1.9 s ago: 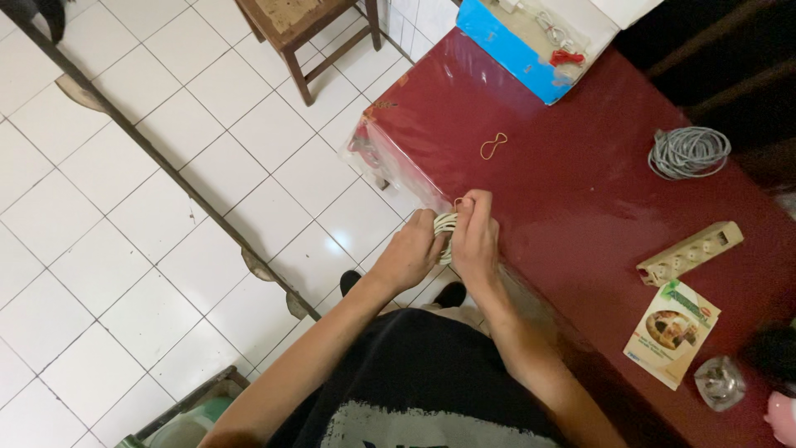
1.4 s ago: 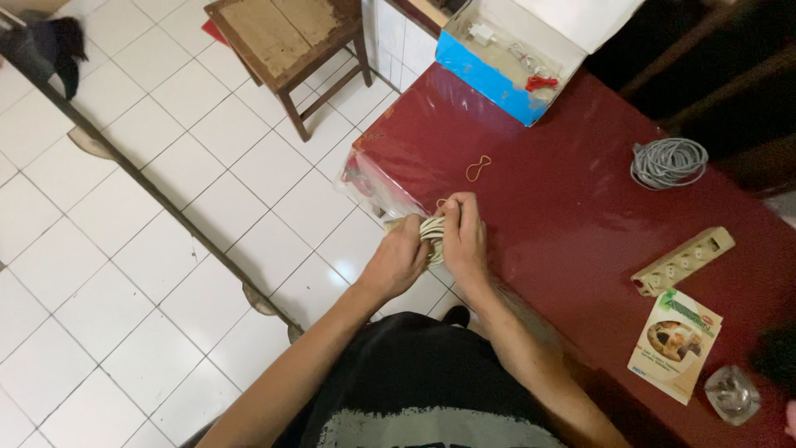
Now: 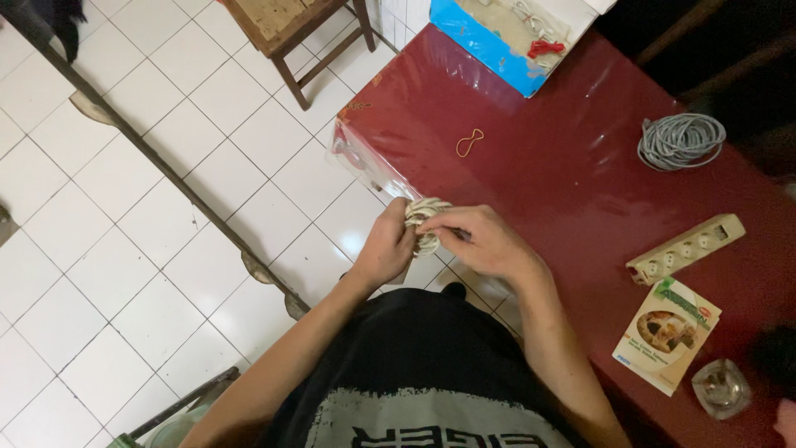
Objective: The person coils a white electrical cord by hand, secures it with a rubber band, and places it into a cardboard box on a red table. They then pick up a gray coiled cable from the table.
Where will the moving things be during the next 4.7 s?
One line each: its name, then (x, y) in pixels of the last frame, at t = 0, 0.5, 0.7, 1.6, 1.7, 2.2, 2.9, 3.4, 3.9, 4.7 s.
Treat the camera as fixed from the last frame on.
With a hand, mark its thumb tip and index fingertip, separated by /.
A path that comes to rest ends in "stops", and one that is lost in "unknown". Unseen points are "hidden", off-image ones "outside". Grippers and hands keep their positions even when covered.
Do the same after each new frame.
white extension cord with socket block: (424, 224) (407, 207) (406, 205) (415, 208) (424, 215) (442, 246) (423, 240) (433, 214) (416, 162) (342, 95)
yellow rubber band: (442, 217) (431, 227) (438, 226) (450, 236) (457, 235) (442, 214) (515, 261) (511, 210) (508, 152) hidden
yellow rubber band: (469, 142) (469, 142) (469, 142) (469, 142) (469, 142) (469, 142) (469, 142) (469, 142) (452, 137) (345, 49)
left hand: (415, 224)/(414, 218) (398, 204)/(397, 206) (398, 202)/(404, 201) (407, 205)/(413, 197) (416, 217)/(422, 208) (429, 245)/(427, 231) (411, 240)/(404, 231) (423, 222)/(414, 205) (403, 163)/(395, 154) (330, 99)/(324, 91)
right hand: (437, 232)/(422, 224) (438, 261)/(441, 267) (460, 241)/(463, 255) (493, 224)/(468, 210) (491, 212)/(476, 211) (456, 196)/(442, 205) (516, 240)/(511, 239) (481, 178)/(486, 153) (455, 120)/(461, 123) (347, 72)/(340, 46)

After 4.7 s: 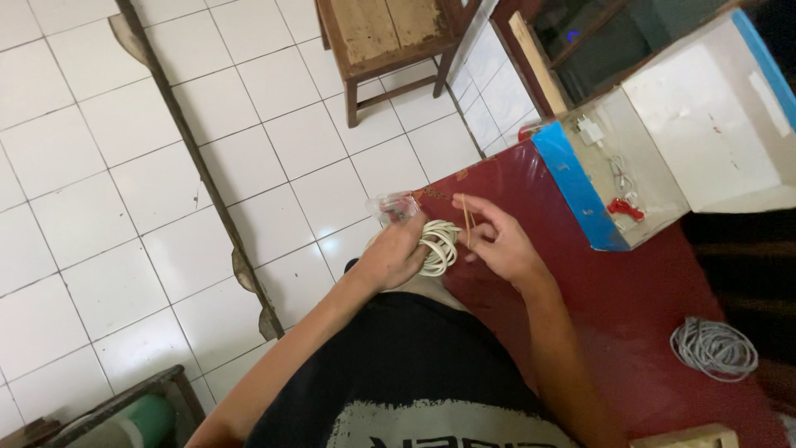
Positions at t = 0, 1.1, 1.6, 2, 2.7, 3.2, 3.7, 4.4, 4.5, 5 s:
white extension cord with socket block: (437, 246) (436, 227) (432, 217) (449, 220) (456, 215) (446, 212) (452, 218) (423, 201) (433, 209) (450, 240)
yellow rubber band: (468, 221) (433, 226) hidden hidden hidden hidden hidden (471, 234) stops
left hand: (423, 245)/(420, 231) (423, 227)/(432, 212) (424, 214)/(427, 205) (441, 215)/(440, 200) (468, 211)/(454, 205) (439, 200)/(451, 196) (446, 202)/(462, 202) (418, 191)/(428, 200) (432, 201)/(435, 206) (453, 242)/(439, 223)
right hand: (456, 234)/(455, 196) (436, 237)/(439, 215) (433, 225)/(442, 206) (454, 219)/(463, 202) (460, 210)/(472, 194) (448, 212)/(463, 196) (455, 220)/(472, 207) (509, 238)/(501, 217) (514, 228)/(487, 208) (459, 228)/(453, 219)

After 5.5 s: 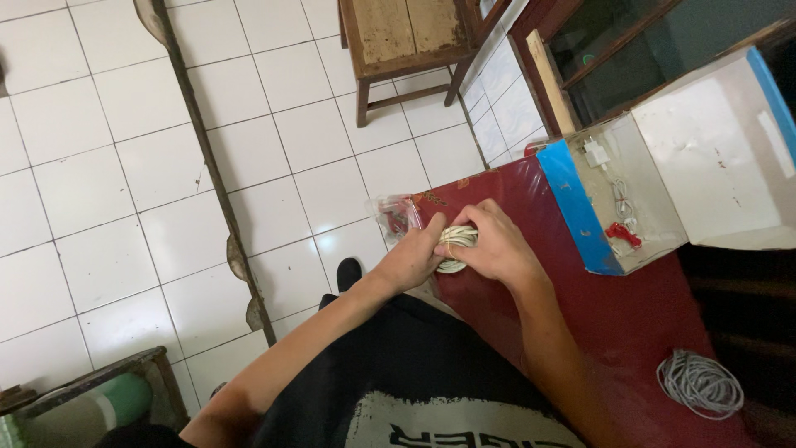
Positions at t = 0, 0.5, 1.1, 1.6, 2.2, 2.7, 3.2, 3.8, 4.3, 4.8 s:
white extension cord with socket block: (455, 245) (442, 216) (443, 219) (451, 222) (434, 211) (446, 210) (455, 230) (462, 216) (403, 182) (406, 189)
yellow rubber band: (449, 239) (444, 234) (451, 240) (446, 236) (460, 249) (489, 245) (494, 255) (501, 242) (440, 230) (470, 232)
left hand: (452, 244)/(442, 228) (443, 210)/(438, 208) (433, 217)/(447, 217) (432, 205)/(444, 209) (411, 197)/(428, 208) (425, 198)/(437, 210) (440, 218)/(447, 214) (444, 202)/(458, 202) (378, 176)/(411, 184) (378, 180)/(406, 186)
right hand: (440, 250)/(459, 225) (441, 251)/(467, 222) (454, 261)/(463, 262) (449, 256)/(453, 253) (474, 258)/(477, 274) (533, 260)/(534, 265) (517, 233)/(492, 217) (521, 235)/(489, 220) (466, 262)/(468, 274) (521, 257)/(514, 218)

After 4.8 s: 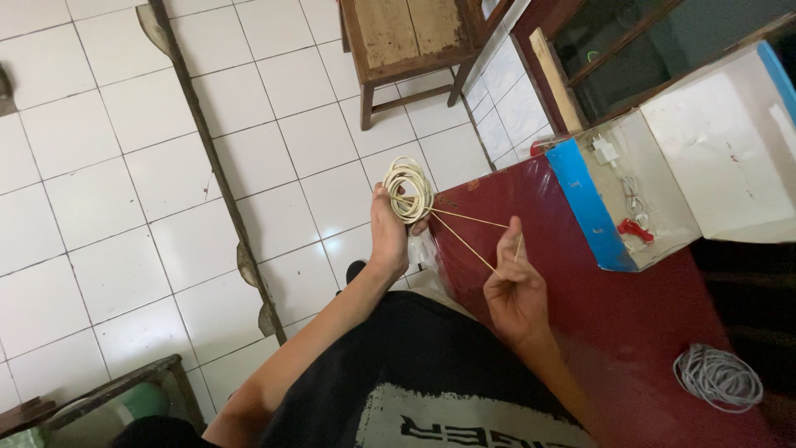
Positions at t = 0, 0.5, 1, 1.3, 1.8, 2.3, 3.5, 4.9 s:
white extension cord with socket block: (408, 193) (459, 232) (470, 251) (468, 252) (460, 256) (454, 251) (435, 251) (511, 261)
yellow rubber band: (474, 234) (495, 248) (481, 244) (470, 252) (459, 252) (448, 252) hidden hidden
left hand: (380, 185)/(407, 189) (448, 221)/(454, 215) (466, 246)/(460, 232) (459, 236)/(458, 228) (458, 236)/(456, 224) (449, 226)/(463, 229) (426, 221)/(435, 215) (479, 274)/(482, 236)
right hand: (526, 258)/(518, 218) (485, 233)/(480, 213) (461, 248)/(474, 228) (453, 253)/(471, 237) (453, 259)/(472, 229) (460, 255)/(470, 219) (425, 246)/(425, 223) (522, 254)/(532, 232)

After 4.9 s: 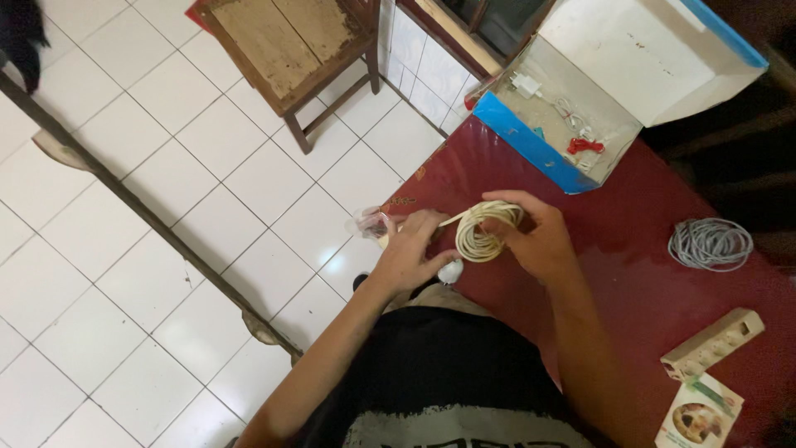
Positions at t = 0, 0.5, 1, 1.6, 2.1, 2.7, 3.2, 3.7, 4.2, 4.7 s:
white extension cord with socket block: (479, 233) (504, 236) (500, 225) (442, 168) (410, 141) (403, 101) (407, 55) (452, 49) (549, 72) (588, 108)
left hand: (455, 257)/(444, 218) (450, 272)/(441, 227) (411, 282)/(403, 240) (352, 185)/(363, 167) (351, 118)/(369, 89) (393, 47)/(402, 54) outside outside outside (580, 38)/(586, 28)
right hand: (485, 224)/(485, 198) (541, 226)/(546, 204) (526, 212)/(527, 193) (447, 134)/(457, 117) (407, 107)/(415, 95) (408, 51)/(418, 47) outside outside (585, 11)/(581, 10) (626, 63)/(621, 67)

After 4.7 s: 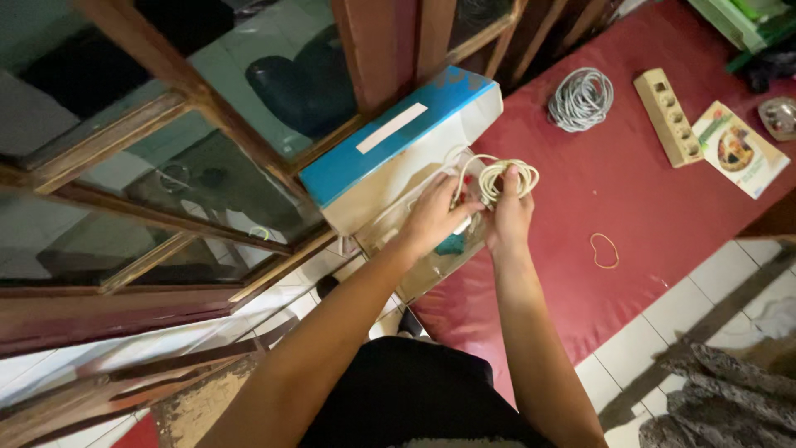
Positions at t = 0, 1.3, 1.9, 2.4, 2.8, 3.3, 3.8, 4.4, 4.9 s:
white extension cord with socket block: (500, 183) (446, 186) (445, 178) (440, 184) (466, 161) stops
left hand: (479, 211)/(461, 194) (398, 210)/(409, 179) (405, 227)/(408, 181) (404, 233)/(405, 188) (402, 239)/(399, 195) (405, 320)/(414, 277) (488, 377)/(514, 340) (608, 446)/(655, 412) outside
right hand: (514, 171)/(505, 168) (456, 162)/(454, 192) (434, 169)/(457, 146) (434, 181)/(451, 155) (456, 206)/(467, 180) (483, 299)/(505, 273) (570, 428)/(609, 404) outside outside

